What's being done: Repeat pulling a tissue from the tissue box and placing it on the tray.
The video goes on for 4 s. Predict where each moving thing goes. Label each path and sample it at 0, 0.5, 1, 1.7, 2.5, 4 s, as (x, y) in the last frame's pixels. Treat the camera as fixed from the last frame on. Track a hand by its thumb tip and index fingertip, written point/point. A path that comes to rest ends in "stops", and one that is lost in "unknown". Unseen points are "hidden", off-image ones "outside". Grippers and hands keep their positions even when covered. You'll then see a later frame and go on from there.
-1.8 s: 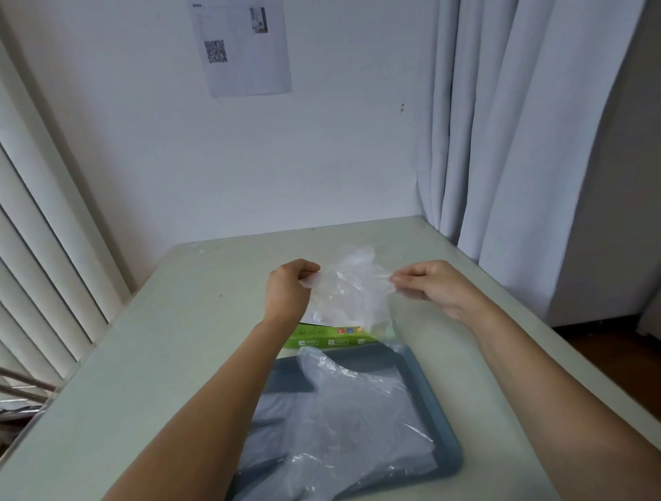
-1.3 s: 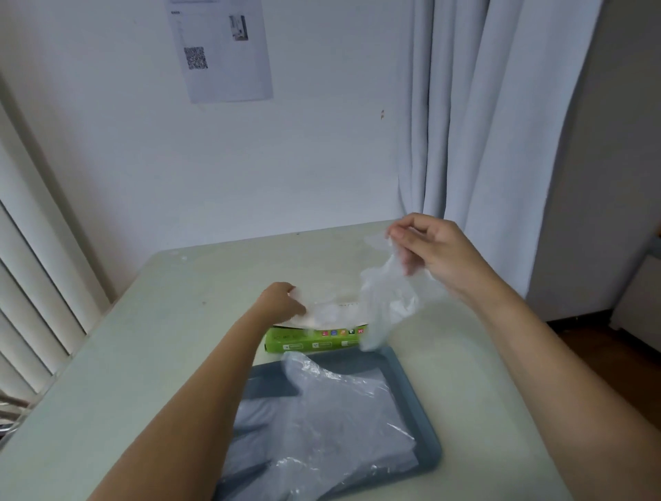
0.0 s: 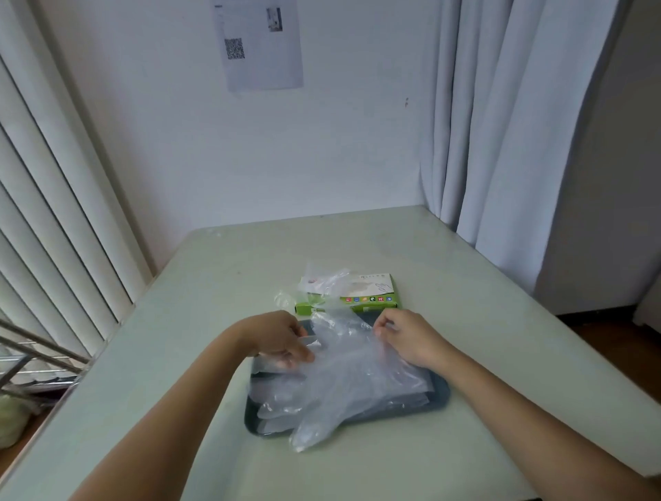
clear plastic glove: (346, 364) (364, 379) (339, 379) stops
clear plastic glove: (320, 286) (320, 286) (320, 286) (320, 286) (343, 240) (309, 280)
left hand: (312, 360)/(307, 352) (365, 349)/(353, 320) (363, 385)/(358, 340) (327, 380)/(310, 350) (333, 245)/(330, 255) (301, 267)/(328, 266)
right hand: (378, 329)/(375, 335) (372, 329)/(370, 337) (348, 371)/(336, 338) (364, 319)/(370, 286) (343, 217)/(347, 217) (323, 299)/(328, 250)

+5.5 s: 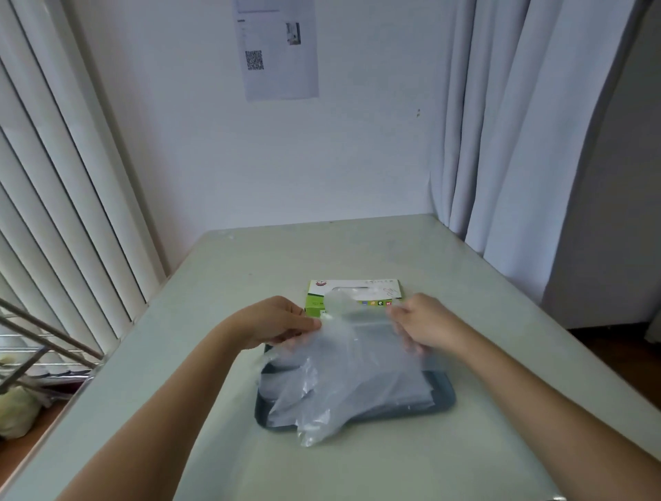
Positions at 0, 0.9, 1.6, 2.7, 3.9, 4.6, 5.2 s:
clear plastic glove: (346, 356) (355, 374) stops
left hand: (321, 324)/(308, 341) (378, 379)/(364, 334) (320, 414)/(312, 343) (326, 303)/(322, 283) (334, 311)/(328, 285) stops
right hand: (388, 306)/(400, 340) (387, 319)/(398, 311) (386, 393)/(381, 333) (339, 295)/(341, 287) (349, 278)/(347, 279) (366, 263)/(361, 270) (371, 292)/(365, 284)

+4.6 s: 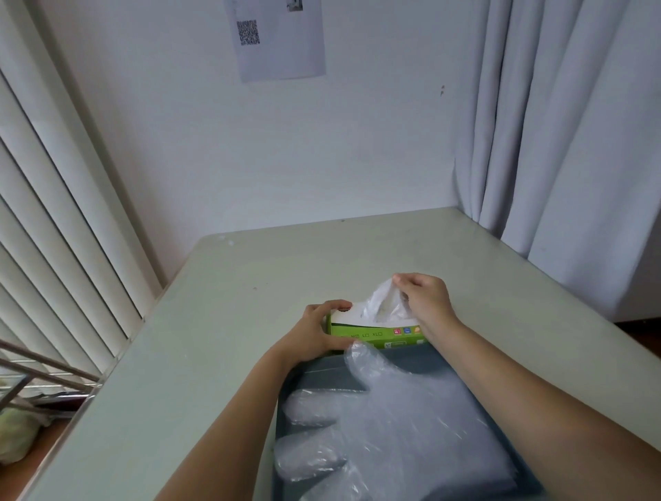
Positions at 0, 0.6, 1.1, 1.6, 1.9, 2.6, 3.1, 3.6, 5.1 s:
clear plastic glove: (384, 303) (381, 306) (394, 299) (391, 299) (392, 292) (389, 294) (395, 276) (445, 266) (383, 433)
green and white dispenser box: (377, 324) (382, 323) (392, 322) stops
left hand: (356, 344)/(351, 307) (358, 341)/(351, 306) (358, 342)/(353, 307) (358, 343)/(353, 307) (357, 344)/(354, 308) (356, 345)/(345, 298) (357, 343)/(351, 306) (373, 259)/(357, 252) (311, 391)/(302, 388)
right hand: (396, 277)/(391, 285) (405, 313)/(397, 303) (428, 270)/(434, 268) (421, 279)/(416, 296) (420, 264)/(421, 284) (400, 291)/(417, 306) (416, 238)/(408, 237) (427, 223)/(459, 244) (436, 393)/(459, 401)

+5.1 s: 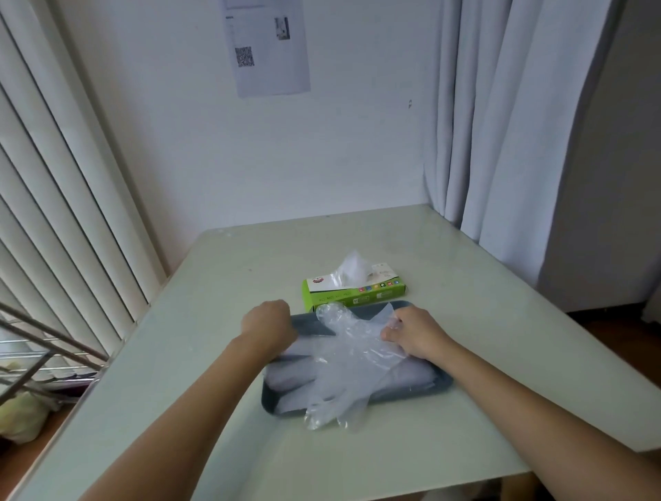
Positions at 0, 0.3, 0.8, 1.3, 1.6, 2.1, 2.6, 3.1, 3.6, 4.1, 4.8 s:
clear plastic glove: (344, 356) (354, 374) (359, 360) (352, 363) stops
clear plastic glove: (351, 271) (351, 271) (351, 271) (351, 271) (351, 271) (351, 271) (352, 270) (356, 269) (350, 271) (365, 274) (356, 264)
left hand: (292, 332)/(286, 331) (385, 340)/(372, 315) (378, 361)/(360, 320) (371, 380)/(357, 321) (345, 398)/(333, 334) (317, 404)/(320, 351) (332, 288)/(323, 272) (338, 292)/(329, 275) (335, 290)/(330, 278) (354, 266)/(351, 280) (338, 281)/(335, 282)
right hand: (387, 334)/(401, 335) (387, 334)/(398, 337) (394, 346)/(402, 341) (375, 359)/(367, 332) (368, 380)/(371, 329) (364, 371)/(374, 339) (369, 278)/(354, 250) (374, 244)/(369, 245) (360, 266)/(353, 266) (355, 260)/(358, 258) (353, 228)/(354, 234)

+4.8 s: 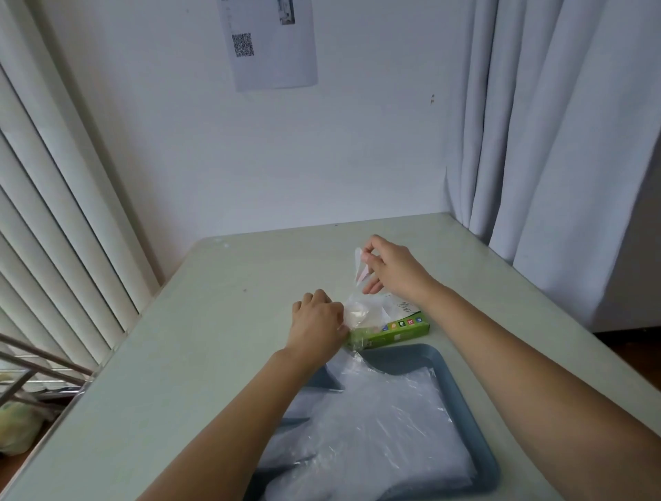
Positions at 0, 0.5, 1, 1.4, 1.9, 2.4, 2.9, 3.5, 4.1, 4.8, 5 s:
clear plastic glove: (367, 297) (361, 306) (363, 303) (363, 292) (381, 289) (385, 321) (356, 328) (401, 384) (381, 408) (361, 422) (356, 431)
green and white dispenser box: (378, 324) (376, 324) (373, 325) (372, 324) (363, 331) stops
left hand: (344, 317)/(340, 316) (341, 321)/(332, 322) (342, 326)/(360, 299) (341, 327)/(357, 314) (330, 265)/(342, 269) (356, 337)/(366, 337) (331, 379)/(330, 337) (392, 361)/(395, 349) (317, 416)/(336, 334) (312, 402)/(300, 418) (301, 425)/(288, 423)
right hand: (364, 252)/(366, 260) (352, 291)/(360, 290) (353, 282)/(354, 289) (357, 266)/(354, 271) (387, 228)/(381, 241) (423, 265)/(379, 310) (387, 299)/(379, 295) (381, 335)/(367, 347) (380, 327)/(378, 330) (414, 392)/(428, 409) (418, 398)/(432, 413)

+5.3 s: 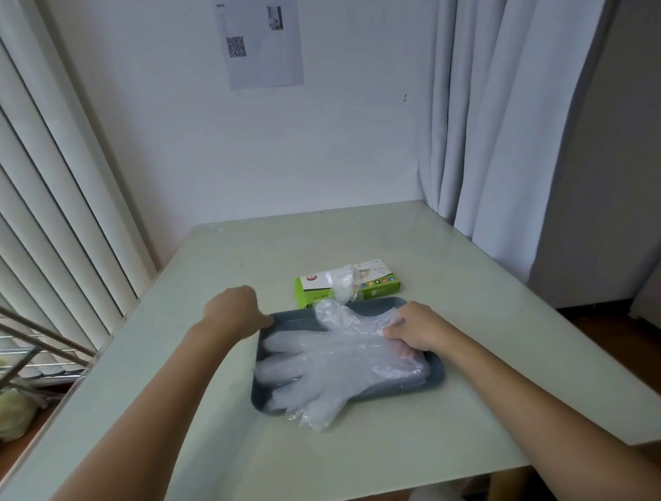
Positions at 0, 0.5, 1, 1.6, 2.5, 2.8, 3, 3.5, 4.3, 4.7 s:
clear plastic glove: (344, 282) (344, 282) (344, 282) (344, 282) (344, 274) (344, 266) (341, 263) (341, 268) (336, 269) (349, 244)
left hand: (266, 318)/(249, 323) (372, 373)/(352, 323) (358, 391)/(329, 325) (317, 298)/(304, 280) (333, 273)/(326, 257) (344, 293)/(348, 283) (342, 292)/(340, 266) (344, 297)/(342, 266) (338, 291)/(328, 281) (340, 289)/(328, 280)
right hand: (391, 331)/(400, 345) (381, 318)/(392, 302) (349, 368)/(355, 323) (365, 281)/(347, 267) (349, 249)/(350, 253) (342, 240)/(350, 248) (333, 249)/(344, 246) (345, 250)/(349, 256) (346, 253)/(343, 259) (376, 210)/(366, 212)

